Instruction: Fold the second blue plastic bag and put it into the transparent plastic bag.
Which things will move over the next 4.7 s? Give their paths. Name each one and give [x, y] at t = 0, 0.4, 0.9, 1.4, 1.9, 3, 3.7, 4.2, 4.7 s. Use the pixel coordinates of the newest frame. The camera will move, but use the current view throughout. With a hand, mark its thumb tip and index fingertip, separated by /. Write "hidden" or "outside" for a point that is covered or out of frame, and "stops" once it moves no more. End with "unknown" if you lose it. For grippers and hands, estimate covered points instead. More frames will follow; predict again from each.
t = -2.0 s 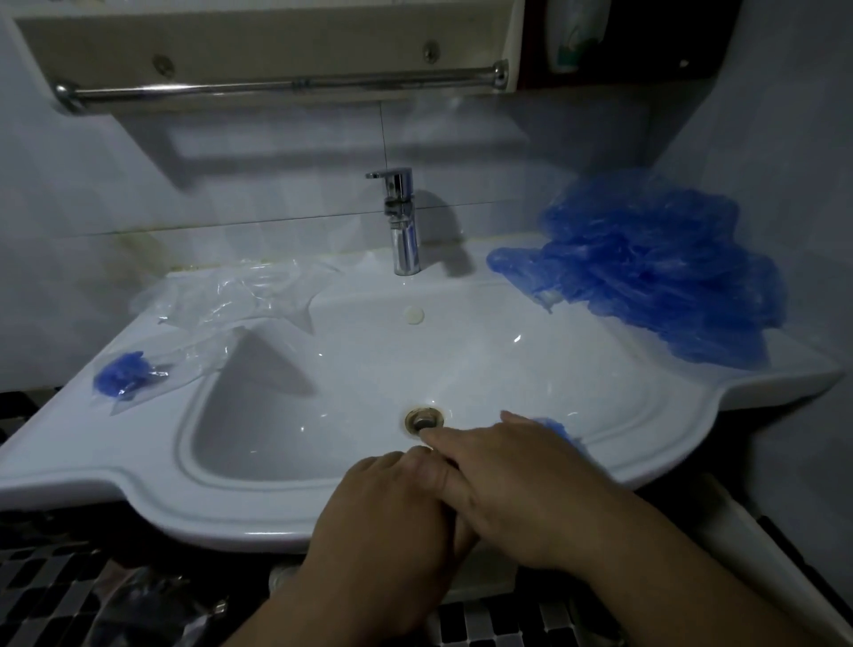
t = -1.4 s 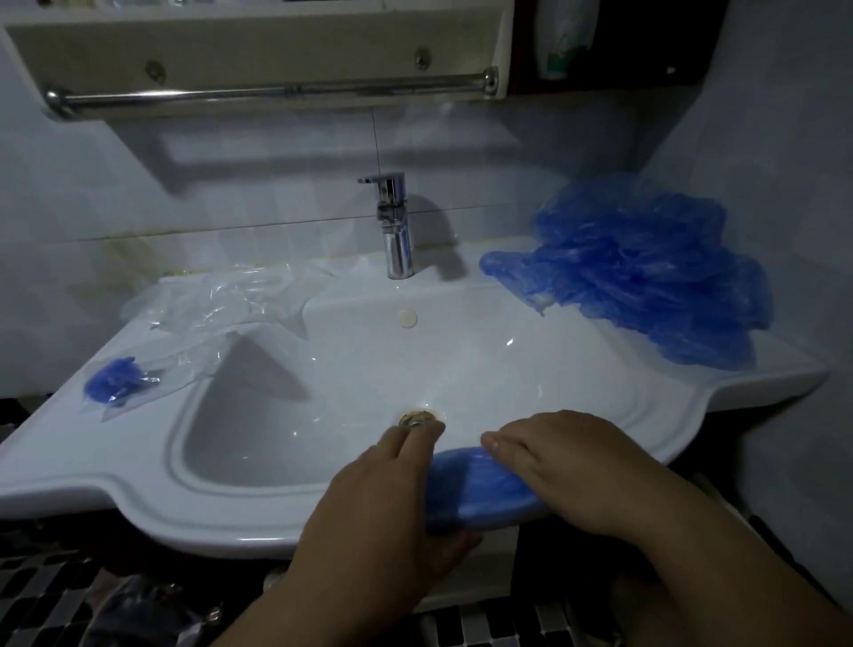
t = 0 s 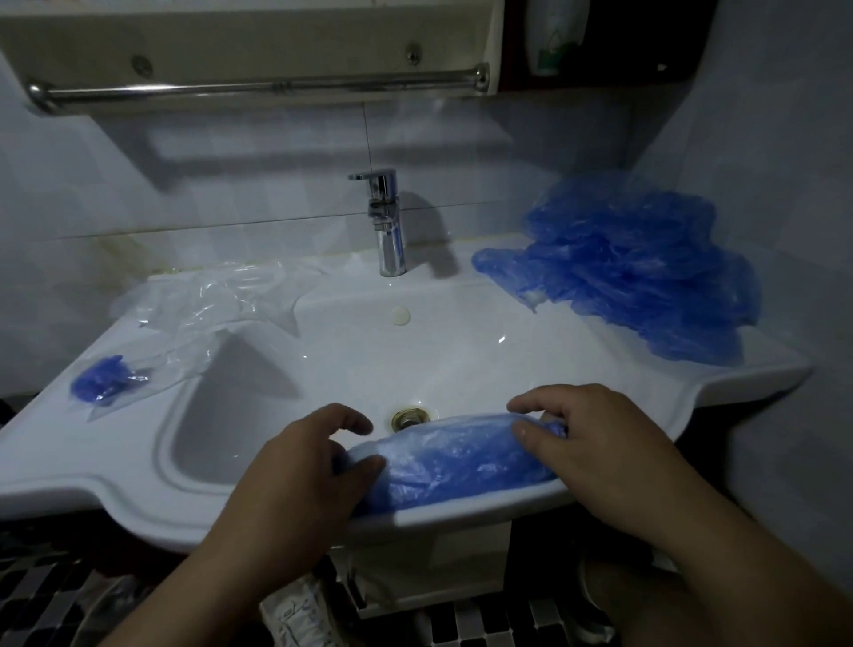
blue plastic bag: [446, 464] [474, 462] [461, 493] [436, 483] [482, 474] [427, 470] [434, 471] [439, 472] [476, 461]
left hand: [380, 453]/[374, 430] [516, 533]/[471, 418] [468, 563]/[459, 474] [440, 521]/[396, 432] [452, 537]/[443, 513] [349, 436]/[327, 447] [473, 579]/[453, 494] [427, 573]/[407, 460] [420, 485]/[453, 469]
right hand: [512, 417]/[503, 397] [510, 420]/[497, 383] [411, 517]/[412, 419] [472, 518]/[457, 423] [511, 490]/[477, 419] [486, 423]/[490, 430] [440, 463]/[422, 438] [458, 518]/[456, 424] [452, 492]/[447, 398]

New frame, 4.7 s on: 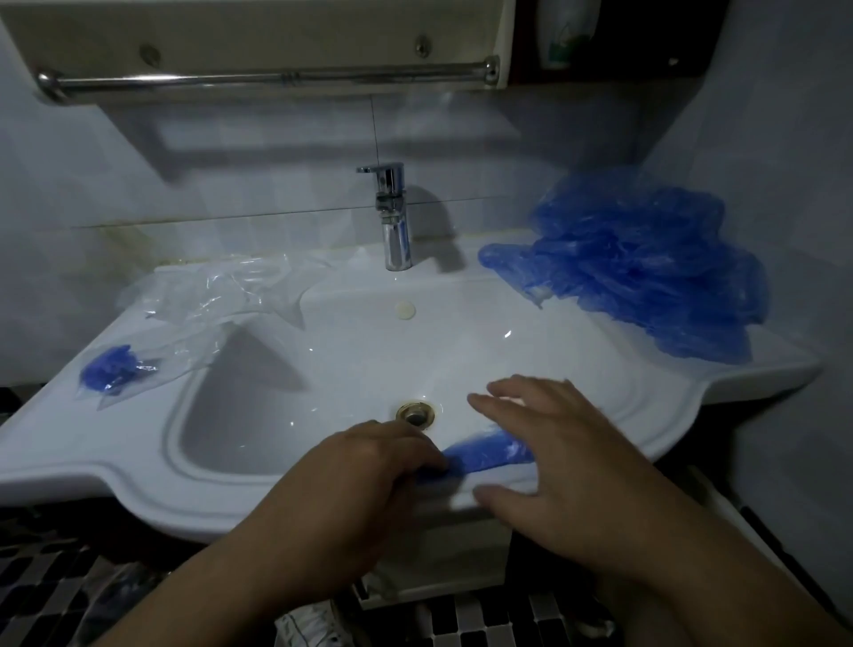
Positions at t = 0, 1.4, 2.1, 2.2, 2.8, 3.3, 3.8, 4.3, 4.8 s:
blue plastic bag: [484, 454] [448, 482] [442, 473] [440, 466] [444, 464] [447, 467] [450, 472] [435, 439] [436, 447]
left hand: [428, 477]/[460, 461] [440, 453]/[452, 474] [443, 501]/[453, 473] [424, 505]/[454, 478] [442, 473]/[436, 458] [446, 468]/[435, 459] [444, 472]/[438, 451] [454, 488]/[439, 466] [429, 474]/[435, 450]
right hand: [460, 483]/[455, 391] [459, 506]/[495, 518] [439, 517]/[444, 507] [447, 500]/[451, 502] [447, 469]/[440, 468] [456, 466]/[432, 455] [443, 493]/[424, 469] [450, 478]/[435, 491] [439, 453]/[442, 480]

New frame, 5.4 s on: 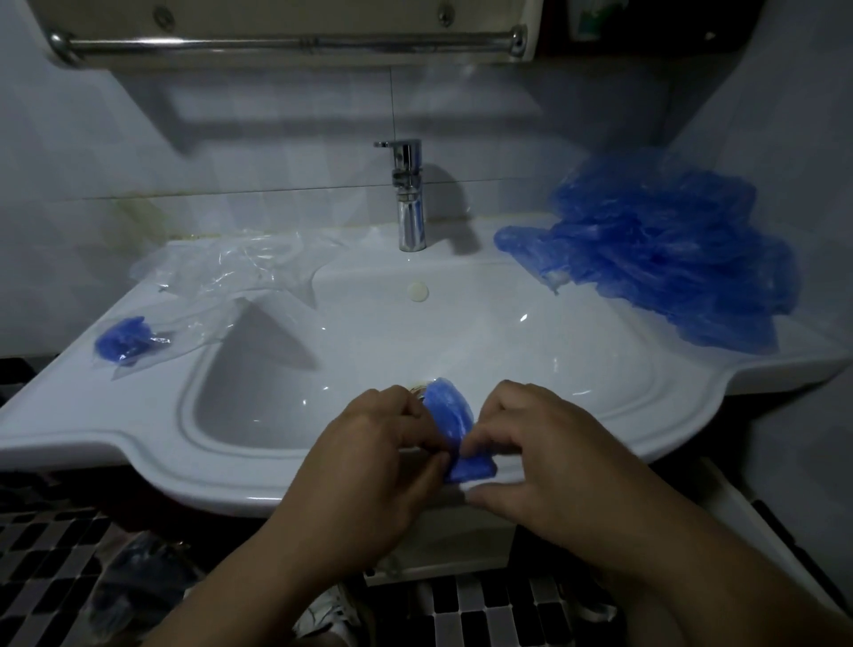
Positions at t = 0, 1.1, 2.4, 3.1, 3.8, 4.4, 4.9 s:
blue plastic bag: [454, 428] [447, 437] [454, 454] [429, 412] [406, 390] [410, 383] [408, 375]
transparent plastic bag with blue contents: [167, 334] [167, 334] [167, 334] [167, 334] [167, 334] [227, 330] [364, 370]
left hand: [450, 456]/[459, 461] [453, 468]/[453, 473] [445, 426]/[438, 433] [427, 416]/[421, 419] [248, 345]/[173, 278] [273, 382]/[257, 330] [405, 435]/[410, 356]
right hand: [448, 493]/[452, 461] [456, 463]/[463, 469] [453, 428]/[458, 437] [422, 408]/[423, 413] [406, 385]/[400, 379] [416, 381]/[402, 364] [409, 384]/[414, 366]

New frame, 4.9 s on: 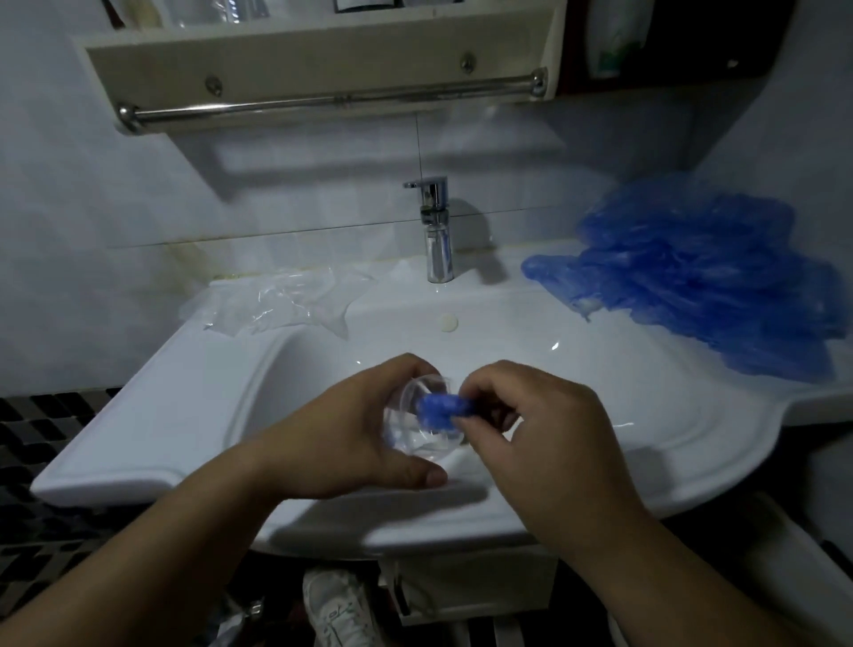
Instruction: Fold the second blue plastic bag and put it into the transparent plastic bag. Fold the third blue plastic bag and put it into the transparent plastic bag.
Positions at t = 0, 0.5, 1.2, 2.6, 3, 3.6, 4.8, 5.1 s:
blue plastic bag: [444, 410] [435, 433] hidden hidden [201, 376] stops
transparent plastic bag with blue contents: [416, 420] [437, 449] [451, 461] [210, 343] [199, 372] stops
blue plastic bag: hidden hidden hidden hidden [696, 210] [711, 207] [610, 280] [547, 343]
left hand: [446, 474]/[447, 393] [474, 489]/[474, 422] [478, 491]/[496, 408] [260, 373]/[226, 312] [461, 338]/[426, 261] [656, 269]/[651, 230] [483, 353]/[466, 335] [448, 426]/[393, 390]
right hand: [449, 422]/[453, 404] [443, 435]/[440, 430] [461, 488]/[427, 500] [482, 443]/[449, 421] [578, 381]/[570, 343] [645, 340]/[651, 301] [579, 335]/[537, 330] [546, 368]/[527, 352]

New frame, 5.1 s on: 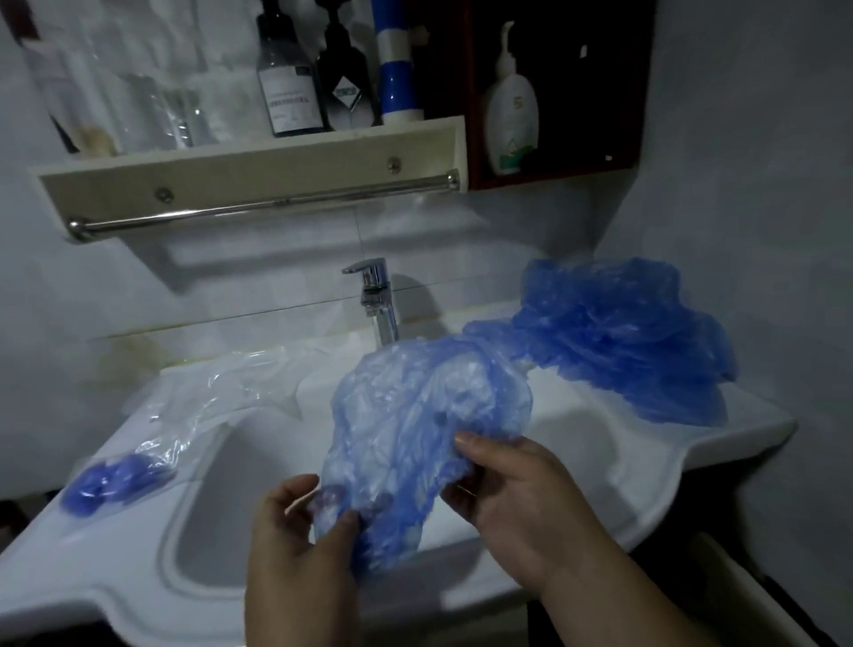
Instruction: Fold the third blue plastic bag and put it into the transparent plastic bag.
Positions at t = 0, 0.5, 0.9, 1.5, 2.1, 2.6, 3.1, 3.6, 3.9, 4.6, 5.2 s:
blue plastic bag: [413, 440] [433, 481] [444, 554] [467, 604] [448, 570] [433, 552] [457, 554] [486, 529] [515, 523] [448, 586] [444, 566]
left hand: [374, 508]/[320, 478] [386, 599]/[350, 472] [391, 510]/[360, 472] [393, 645]/[430, 576] [379, 590]/[397, 601] [363, 538]/[348, 495] [454, 559]/[443, 496] [421, 609]/[434, 613] [420, 595]/[423, 599] outside/[449, 585] [425, 597]/[405, 602]
right hand: [453, 445]/[441, 428] [485, 423]/[480, 412] [485, 444]/[491, 447] [482, 487]/[488, 463] [556, 624]/[490, 534] [497, 484]/[496, 474] [490, 485]/[497, 464] [360, 543]/[355, 525] [398, 523]/[445, 581] [450, 512]/[479, 563] [503, 557]/[490, 535]

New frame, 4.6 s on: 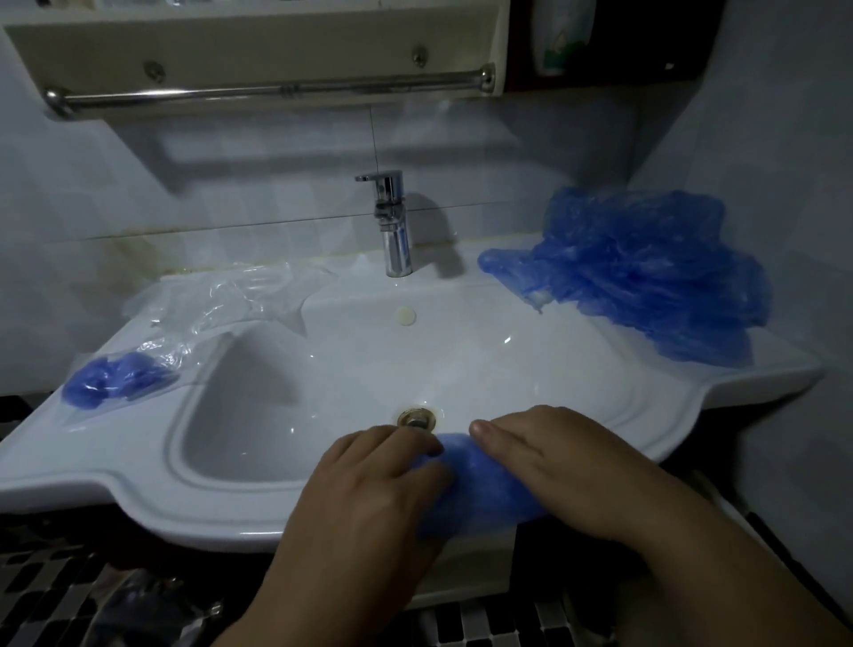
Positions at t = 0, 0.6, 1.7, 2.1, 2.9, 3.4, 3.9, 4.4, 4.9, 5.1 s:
blue plastic bag: [473, 486] [473, 464] [466, 464] [511, 449] [454, 483] [479, 472] [443, 473] [430, 473] [464, 477] [444, 481]
left hand: [446, 556]/[457, 494] [436, 501]/[414, 506] [492, 538]/[449, 447] [446, 560]/[445, 477] [453, 558]/[442, 469] [444, 487]/[440, 494] [399, 442]/[396, 437] [369, 468]/[383, 419] [486, 573]/[482, 435] [455, 598]/[455, 453]
right hand: [465, 426]/[490, 477] [514, 472]/[503, 451] [511, 420]/[497, 389] [351, 521]/[357, 428] [472, 520]/[448, 427] [493, 507]/[477, 457] [478, 432]/[474, 434] [472, 435]/[469, 430] [479, 472]/[443, 441] [436, 541]/[423, 422]

